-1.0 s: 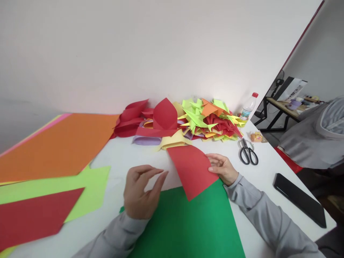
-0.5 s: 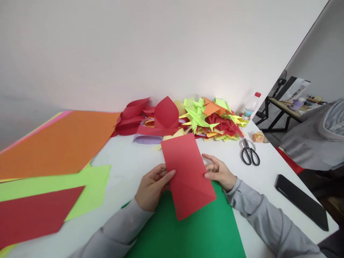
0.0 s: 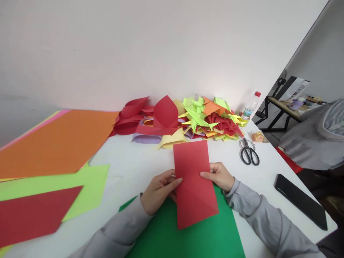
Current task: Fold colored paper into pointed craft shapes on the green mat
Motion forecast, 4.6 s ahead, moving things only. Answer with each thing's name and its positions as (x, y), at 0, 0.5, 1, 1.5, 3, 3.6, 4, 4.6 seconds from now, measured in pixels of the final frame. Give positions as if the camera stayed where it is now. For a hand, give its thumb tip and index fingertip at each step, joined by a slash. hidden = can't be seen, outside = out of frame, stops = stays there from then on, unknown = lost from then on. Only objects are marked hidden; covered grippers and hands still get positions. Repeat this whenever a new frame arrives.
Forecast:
red paper sheet: (194, 181) (195, 180) (194, 174) (194, 166) (193, 186) (191, 190) stops
left hand: (185, 179)/(186, 176) (180, 178)/(182, 164) (184, 182)/(185, 180) (184, 177)/(182, 166) (187, 181)/(189, 185) (183, 177)/(182, 187) (182, 176)/(182, 178) (180, 174)/(182, 175)
right hand: (200, 175)/(197, 174) (203, 171)/(198, 169) (202, 173)/(197, 171) (205, 174)/(208, 147) (199, 173)/(199, 174) stops

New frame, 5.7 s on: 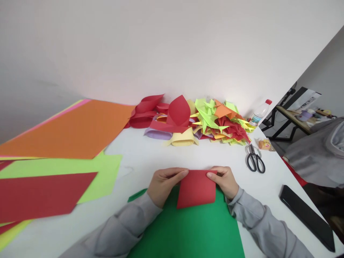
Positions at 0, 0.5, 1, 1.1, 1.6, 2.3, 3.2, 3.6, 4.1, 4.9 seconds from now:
red paper sheet: (197, 188) (196, 189) (198, 190) (198, 190) (196, 196) (197, 215) (196, 216) (196, 216) (196, 216) (196, 209)
left hand: (190, 172)/(190, 172) (189, 172)/(189, 172) (191, 174)/(190, 173) (193, 176)/(193, 176) (193, 180)/(191, 189) (199, 192)/(180, 199) (199, 187)/(198, 194) (197, 186)/(197, 193) (198, 185)/(198, 191) (199, 183)/(197, 187)
right hand: (206, 175)/(205, 176) (205, 175)/(204, 176) (206, 175)/(204, 175) (206, 175)/(204, 175) (206, 180)/(205, 180) (208, 176)/(204, 188) (198, 193)/(210, 198) (198, 194)/(209, 198) (198, 194)/(209, 198) (201, 188)/(206, 195)

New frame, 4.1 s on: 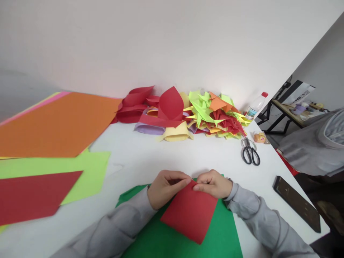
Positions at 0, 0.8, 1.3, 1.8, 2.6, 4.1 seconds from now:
red paper sheet: (191, 211) (191, 204) (195, 181) (192, 180) (196, 176) (202, 165)
left hand: (193, 181)/(193, 186) (193, 178)/(192, 182) (187, 171)/(181, 175) (181, 163)/(172, 172) (186, 167)/(181, 178) (196, 175)/(185, 183)
right hand: (193, 190)/(204, 193) (195, 184)/(201, 190) (205, 165)/(206, 172) (205, 165)/(206, 174) (208, 161)/(209, 170) (215, 154)/(213, 163)

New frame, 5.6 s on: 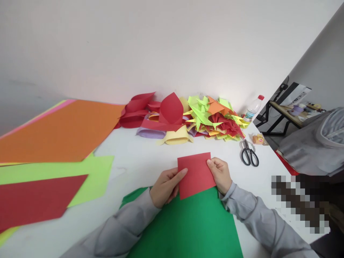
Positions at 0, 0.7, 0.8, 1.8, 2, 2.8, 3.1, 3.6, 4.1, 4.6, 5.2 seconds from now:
red paper sheet: (196, 175) (195, 185) (194, 185) (192, 188) (191, 191) (189, 199) (192, 194) (194, 188) (197, 179) (191, 185) (193, 177)
left hand: (187, 169)/(185, 180) (186, 170)/(185, 180) (186, 169)/(185, 177) (185, 169)/(184, 177) (187, 170)/(186, 178) (192, 177)/(184, 184) (189, 172)/(176, 182) (185, 165)/(180, 175) (189, 170)/(180, 177) (184, 163)/(178, 174) (183, 162)/(182, 166)
right hand: (207, 161)/(208, 170) (206, 163)/(208, 174) (205, 164)/(206, 174) (205, 167)/(202, 177) (201, 170)/(199, 176) (194, 178)/(193, 181) (197, 175)/(197, 176) (200, 169)/(200, 171) (203, 162)/(203, 165) (199, 167)/(199, 168) (202, 166)/(199, 165)

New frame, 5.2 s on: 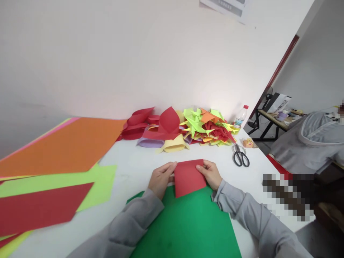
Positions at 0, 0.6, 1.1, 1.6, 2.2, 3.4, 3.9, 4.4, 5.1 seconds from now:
red paper sheet: (190, 178) (194, 169) (197, 162) (194, 163) (191, 157) (196, 170) (196, 173) (196, 170) (205, 167)
left hand: (180, 164)/(180, 169) (190, 172)/(182, 180) (194, 171)/(189, 170) (191, 152)/(189, 149) (188, 142)/(183, 138) unknown
right hand: (197, 166)/(195, 167) (201, 159)/(199, 158) (204, 153)/(203, 154) (205, 155)/(204, 157) (201, 151)/(202, 156) (201, 151)/(199, 155) (198, 151)/(198, 157) (196, 150)/(197, 155) (204, 147)/(205, 151)

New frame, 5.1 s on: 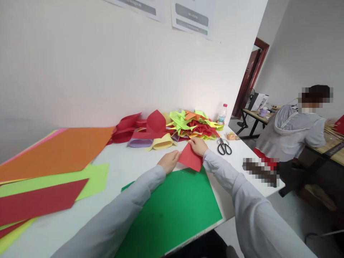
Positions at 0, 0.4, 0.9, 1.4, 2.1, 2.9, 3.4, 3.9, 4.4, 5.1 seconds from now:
red paper sheet: (191, 158) (191, 157) (185, 162) (181, 168) (179, 168) (179, 154) (184, 149) (184, 147) (183, 146) (179, 157)
right hand: (188, 141)/(190, 145) (187, 142)/(188, 144) (180, 145)/(182, 150) (179, 151)/(179, 155) (178, 152)/(179, 155) (185, 145)/(187, 147) (187, 149)/(188, 150) (187, 150)/(189, 150) (188, 151)/(189, 152) (185, 154)/(185, 157)

